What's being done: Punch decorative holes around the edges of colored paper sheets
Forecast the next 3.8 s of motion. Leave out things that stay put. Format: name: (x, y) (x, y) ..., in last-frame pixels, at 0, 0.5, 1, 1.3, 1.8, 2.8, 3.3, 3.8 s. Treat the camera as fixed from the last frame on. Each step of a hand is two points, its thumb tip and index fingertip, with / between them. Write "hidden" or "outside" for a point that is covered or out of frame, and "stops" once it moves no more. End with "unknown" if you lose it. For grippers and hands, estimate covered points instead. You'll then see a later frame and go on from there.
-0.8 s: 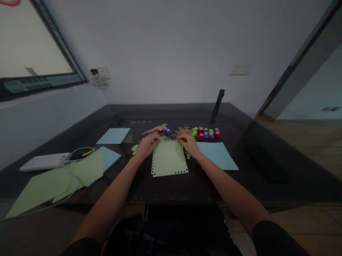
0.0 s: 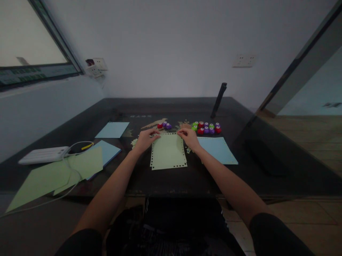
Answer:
left hand: (160, 136)/(159, 134) (160, 136)/(157, 136) (157, 136)/(155, 134) (156, 135)/(154, 133) (155, 138)/(154, 136) (154, 142)/(157, 135) (155, 137)/(157, 135) (155, 137)/(157, 135)

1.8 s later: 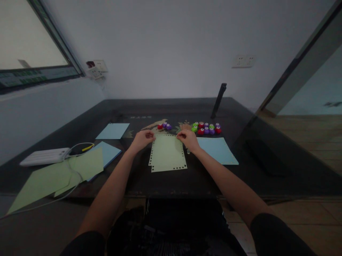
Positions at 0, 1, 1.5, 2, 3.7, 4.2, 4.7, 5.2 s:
green paper sheet with punched border: (167, 151) (169, 149) (170, 148) (170, 147) (157, 122) (155, 119) (159, 120) (166, 124)
green paper sheet with punched border: hidden (169, 163) (166, 157) stops
red craft punch: (160, 127) (160, 127) (160, 127) (160, 127) hidden hidden hidden (180, 178)
left hand: (155, 139)/(154, 137) (154, 143)/(157, 136) (156, 138)/(158, 136) (155, 138)/(157, 136) (153, 131)/(155, 132) (154, 131)/(155, 130) (159, 133)/(160, 133) (165, 137)/(164, 137)
right hand: (178, 137)/(177, 137) (179, 134)/(179, 134) (179, 135)/(178, 134) (178, 135)/(178, 134) (173, 112)/(170, 117) unknown

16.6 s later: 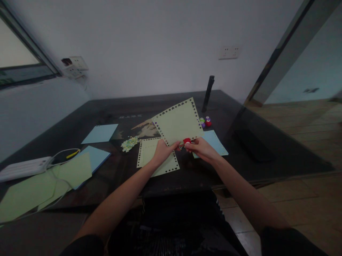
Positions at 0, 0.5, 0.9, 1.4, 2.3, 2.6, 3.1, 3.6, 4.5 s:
green paper sheet with punched border: (178, 122) (178, 122) (177, 121) (177, 122) (179, 122) (179, 122) (169, 118) (166, 118) (169, 118)
red craft punch: (187, 142) (186, 141) (187, 141) (187, 141) (185, 142) (185, 143) (186, 140) (209, 121) (208, 125)
left hand: (180, 142)/(179, 146) (179, 141)/(179, 147) (179, 141)/(179, 147) (180, 143)/(180, 146) (180, 142)/(181, 145) (179, 142)/(180, 146) (175, 137)/(176, 142) stops
right hand: (183, 145)/(185, 146) (184, 145)/(184, 143) (184, 145)/(183, 140) (184, 143)/(185, 143) (183, 145)/(182, 143) (182, 147)/(180, 143) (184, 143)/(184, 140) (209, 121)/(207, 119) (187, 135)/(187, 134)

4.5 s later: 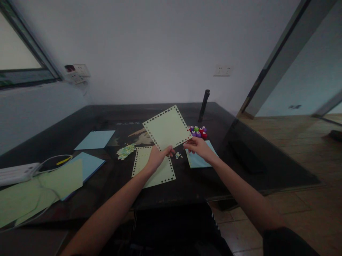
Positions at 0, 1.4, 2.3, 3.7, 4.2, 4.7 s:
green paper sheet with punched border: (167, 128) (174, 133) (177, 132) (186, 133) (204, 149) (202, 154)
left hand: (172, 146)/(173, 151) (174, 152)/(175, 150) (173, 152)/(174, 150) (172, 144)/(170, 149) (193, 156)/(194, 155) (191, 159)/(192, 160)
right hand: (184, 144)/(184, 143) (177, 151)/(178, 153) (180, 149)/(181, 152) (200, 139)/(200, 137) (217, 153)/(217, 146) (215, 156)/(214, 149)

